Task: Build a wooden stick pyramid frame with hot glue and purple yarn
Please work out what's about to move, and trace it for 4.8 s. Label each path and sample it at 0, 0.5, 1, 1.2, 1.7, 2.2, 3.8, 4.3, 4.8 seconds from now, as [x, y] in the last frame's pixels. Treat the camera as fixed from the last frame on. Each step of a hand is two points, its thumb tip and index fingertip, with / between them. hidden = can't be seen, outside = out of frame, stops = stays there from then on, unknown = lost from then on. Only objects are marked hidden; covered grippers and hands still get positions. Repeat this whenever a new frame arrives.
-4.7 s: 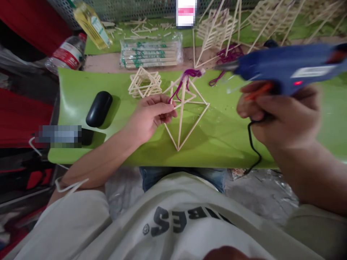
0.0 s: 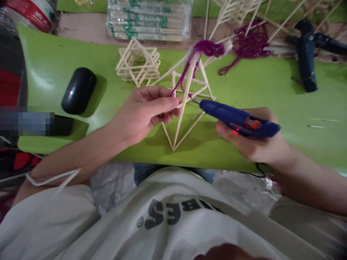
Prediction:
blue hot glue gun: hidden hidden hidden [256, 117] [254, 112] [252, 113] hidden [251, 123] [253, 120]
left hand: [183, 102]/[178, 103] [180, 99]/[178, 98] [181, 96]/[180, 100] [180, 99]/[180, 100] [182, 98]/[181, 98] [182, 100]/[185, 96] [177, 104]/[182, 96] [177, 97]/[181, 95] [176, 96]/[177, 91]

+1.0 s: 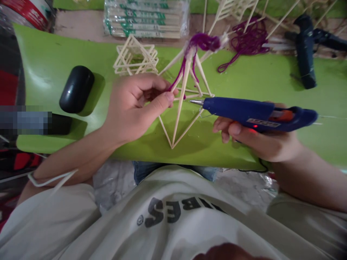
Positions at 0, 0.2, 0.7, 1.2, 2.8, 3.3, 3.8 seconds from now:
blue hot glue gun: hidden [254, 113] [252, 109] [250, 110] hidden [249, 120] [251, 116]
small wooden stick triangle: [183, 90] [184, 91] [185, 91] [185, 91] [186, 91] [186, 85] [186, 81]
purple yarn strand: [181, 72] [181, 73] [180, 74] [181, 74] [180, 72] [178, 67] [178, 65]
left hand: [178, 93]/[177, 97] [177, 96]/[177, 97] [179, 95]/[179, 95] [179, 97]/[183, 93] [174, 101]/[179, 93] [175, 94]/[179, 92] [174, 93]/[175, 88]

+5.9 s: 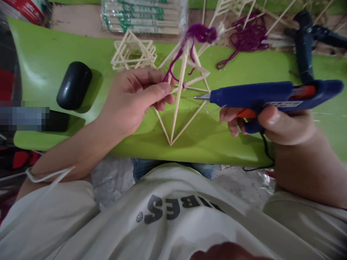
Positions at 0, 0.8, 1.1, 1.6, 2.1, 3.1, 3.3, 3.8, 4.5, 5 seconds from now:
blue hot glue gun: [268, 100] [271, 97] [272, 97] [273, 96] [260, 101] [256, 86] [265, 85] [290, 58] [312, 63] [277, 113]
small wooden stick triangle: [184, 74] [181, 88] [181, 97] [182, 87] [184, 93] stops
left hand: [172, 87]/[175, 83] [172, 87]/[174, 82] [171, 88]/[173, 85] [172, 90]/[170, 85] [170, 86]/[167, 87] [168, 86]/[167, 86] [167, 84]/[165, 86] stops
right hand: [259, 117]/[232, 112] [270, 117]/[226, 117] [275, 116]/[227, 118] [270, 121]/[227, 117] [262, 130]/[224, 117] [260, 95]/[218, 109] [286, 85]/[225, 110] [311, 64]/[246, 91] outside/[271, 108] [267, 137]/[243, 128]

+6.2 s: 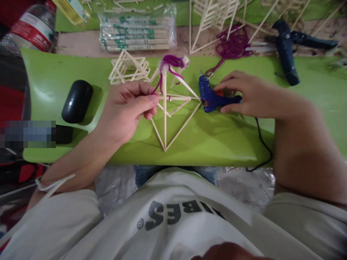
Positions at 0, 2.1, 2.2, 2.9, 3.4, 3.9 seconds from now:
blue hot glue gun: [213, 97] [205, 91] stops
left hand: [161, 97]/[157, 100] [164, 101]/[158, 101] [163, 100]/[158, 100] [169, 105]/[163, 101] [173, 110]/[166, 101] [171, 104]/[166, 103]
right hand: [218, 111]/[212, 92] [196, 108]/[201, 102] [192, 104]/[196, 101] [195, 101]/[192, 101] [193, 96]/[195, 92] [207, 103]/[218, 89]

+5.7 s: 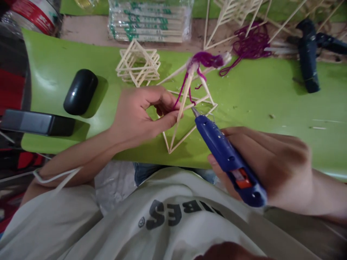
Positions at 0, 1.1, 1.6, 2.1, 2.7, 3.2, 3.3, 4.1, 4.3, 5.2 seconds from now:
blue hot glue gun: [227, 155] [247, 158] [244, 146] [243, 145] [243, 146] [239, 147] [240, 147] [237, 149] [236, 149] [247, 156]
left hand: [183, 118]/[181, 113] [175, 111]/[174, 113] [175, 112]/[174, 114] [177, 114]/[173, 115] [177, 115]/[174, 116] [176, 115]/[174, 120] [176, 114]/[174, 119] [174, 112]/[174, 117] [175, 112]/[176, 114] [176, 105]/[171, 106]
right hand: [214, 159]/[221, 152] [221, 155]/[235, 162] [228, 149]/[245, 163] [231, 152]/[251, 162] [233, 152]/[247, 165] [227, 149]/[246, 166] [228, 149]/[247, 166] [229, 150]/[244, 165] [225, 153]/[241, 166] [231, 155]/[243, 165]

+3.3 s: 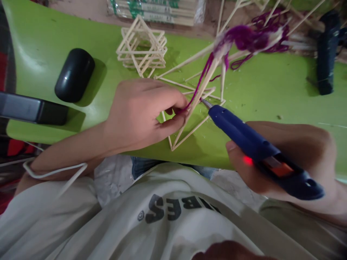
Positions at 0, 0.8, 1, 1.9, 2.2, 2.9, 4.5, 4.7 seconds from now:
blue hot glue gun: [258, 149] [252, 151] [252, 151] [264, 160] [263, 161] [262, 159] [259, 158] [258, 158]
small wooden stick triangle: [195, 95] [195, 97] [195, 96] [198, 100] [200, 105] stops
purple yarn strand: [202, 76] [201, 76] [200, 76] [199, 70] stops
left hand: [186, 108]/[182, 114] [183, 106]/[182, 111] [185, 106]/[184, 108] [186, 98]/[181, 99] [187, 99]/[184, 99] [182, 97]/[181, 101] stops
right hand: [239, 150]/[259, 169] [239, 151]/[255, 168] [235, 154]/[252, 169] [242, 156]/[254, 168] [241, 155]/[253, 170] [236, 156]/[253, 166] [236, 150]/[255, 167] unknown

